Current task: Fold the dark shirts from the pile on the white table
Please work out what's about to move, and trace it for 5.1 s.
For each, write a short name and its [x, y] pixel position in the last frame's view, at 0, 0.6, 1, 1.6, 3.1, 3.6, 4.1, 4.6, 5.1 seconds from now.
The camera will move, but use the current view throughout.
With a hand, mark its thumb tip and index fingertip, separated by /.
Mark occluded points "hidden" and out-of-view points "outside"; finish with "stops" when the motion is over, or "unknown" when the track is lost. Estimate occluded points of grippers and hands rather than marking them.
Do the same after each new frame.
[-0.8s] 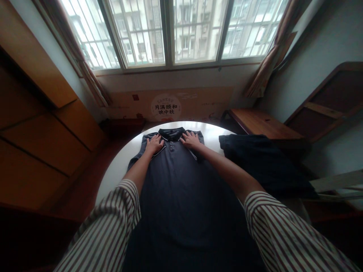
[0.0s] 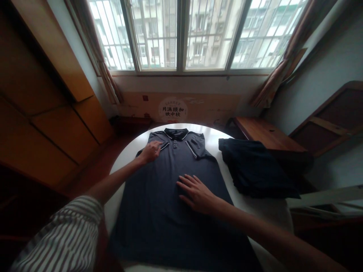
dark navy polo shirt: [179, 187] [177, 193] [177, 196] [178, 198] [178, 196] [178, 194] [178, 191] [179, 168] [177, 165]
left hand: [161, 148]/[164, 144] [115, 253]/[136, 241] [103, 260]/[122, 250] [100, 253]/[117, 245] [90, 248]/[96, 251] unknown
right hand: [182, 198]/[177, 183] [259, 271]/[235, 255] outside/[253, 268] outside/[256, 265] outside unknown

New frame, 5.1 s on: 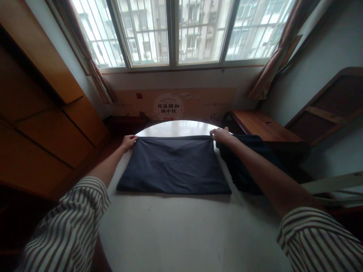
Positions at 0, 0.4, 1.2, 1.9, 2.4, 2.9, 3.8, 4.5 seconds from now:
dark navy polo shirt: [174, 165] [174, 166] [175, 175] [176, 181] [175, 179] [177, 181] [179, 184] [179, 179]
left hand: [142, 137]/[139, 139] [142, 141]/[141, 141] [106, 204]/[120, 201] [167, 157]/[170, 150] [144, 151]/[143, 146] [151, 181]/[152, 169] [136, 200]/[137, 200] [184, 152]/[178, 150]
right hand: [213, 136]/[211, 138] [204, 148]/[203, 147] [244, 203]/[231, 201] [186, 164]/[186, 156] [199, 158]/[196, 151] [172, 219]/[167, 195] [179, 240]/[177, 232] [178, 216]/[173, 209]

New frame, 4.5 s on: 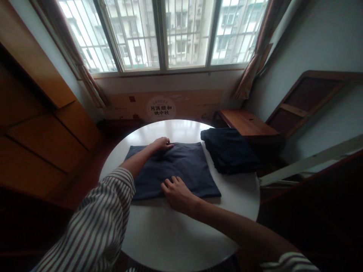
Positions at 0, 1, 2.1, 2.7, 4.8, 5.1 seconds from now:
dark navy polo shirt: [170, 168] [166, 170] [164, 170] [151, 174] [162, 178] [164, 179]
left hand: [174, 146]/[169, 145] [166, 186]/[162, 184] [159, 187]/[169, 180] [63, 158]/[82, 150] [152, 180]/[156, 177] [149, 175]/[148, 163]
right hand: [168, 196]/[165, 191] [170, 153]/[170, 155] [169, 145]/[169, 144] [188, 117]/[187, 119] unknown

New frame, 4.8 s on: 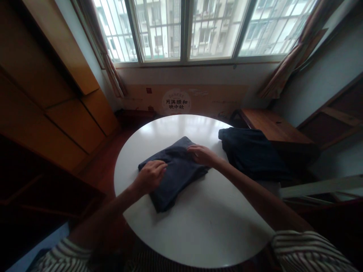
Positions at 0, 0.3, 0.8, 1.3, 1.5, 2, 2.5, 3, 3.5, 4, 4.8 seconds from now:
dark navy polo shirt: [175, 172] [175, 174] [172, 172] [173, 172] [173, 168] [174, 152] [185, 165] stops
left hand: [165, 173]/[168, 170] [160, 167]/[160, 155] [157, 150]/[157, 150] [186, 146]/[182, 146] [185, 142]/[183, 140] [170, 134]/[168, 133] [167, 142]/[165, 140] [169, 138]/[167, 139] [188, 138]/[187, 137] [195, 135]/[195, 134] [170, 138]/[168, 139]

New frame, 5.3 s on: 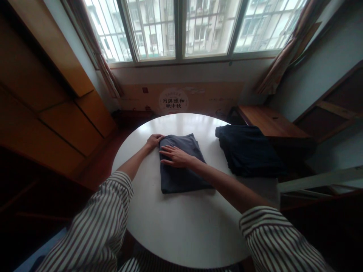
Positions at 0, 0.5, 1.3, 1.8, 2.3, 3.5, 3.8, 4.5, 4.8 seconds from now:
dark navy polo shirt: [183, 165] [183, 163] [183, 164] [184, 166] [184, 165] [185, 174] stops
left hand: [165, 137]/[165, 139] [164, 137]/[164, 138] [161, 143]/[156, 140] [169, 144]/[162, 142] [168, 137]/[165, 133] [178, 166]/[178, 157] [168, 164]/[167, 157] [173, 162]/[171, 163] [173, 161]/[173, 154]

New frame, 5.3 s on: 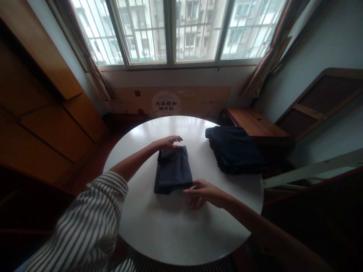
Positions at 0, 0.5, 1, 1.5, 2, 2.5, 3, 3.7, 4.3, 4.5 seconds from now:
dark navy polo shirt: [173, 168] [171, 168] [172, 169] [173, 169] [173, 170] [178, 169] [237, 137] [235, 147] [240, 144] [240, 144]
left hand: [177, 148]/[182, 143] [167, 146]/[163, 148] [189, 150]/[190, 147] [176, 140]/[178, 139] [166, 157]/[158, 155] [171, 164]/[167, 153] [230, 145]/[226, 137] [237, 158]/[237, 163] [187, 161]/[178, 167] [172, 154]/[163, 159]
right hand: [183, 190]/[186, 193] [174, 201]/[167, 180] [164, 196]/[162, 174] [177, 191]/[171, 180] [179, 154]/[184, 154] [187, 153]/[185, 146] [238, 118]/[233, 124] [219, 136]/[219, 128] [200, 147]/[199, 147] [185, 161]/[189, 164]

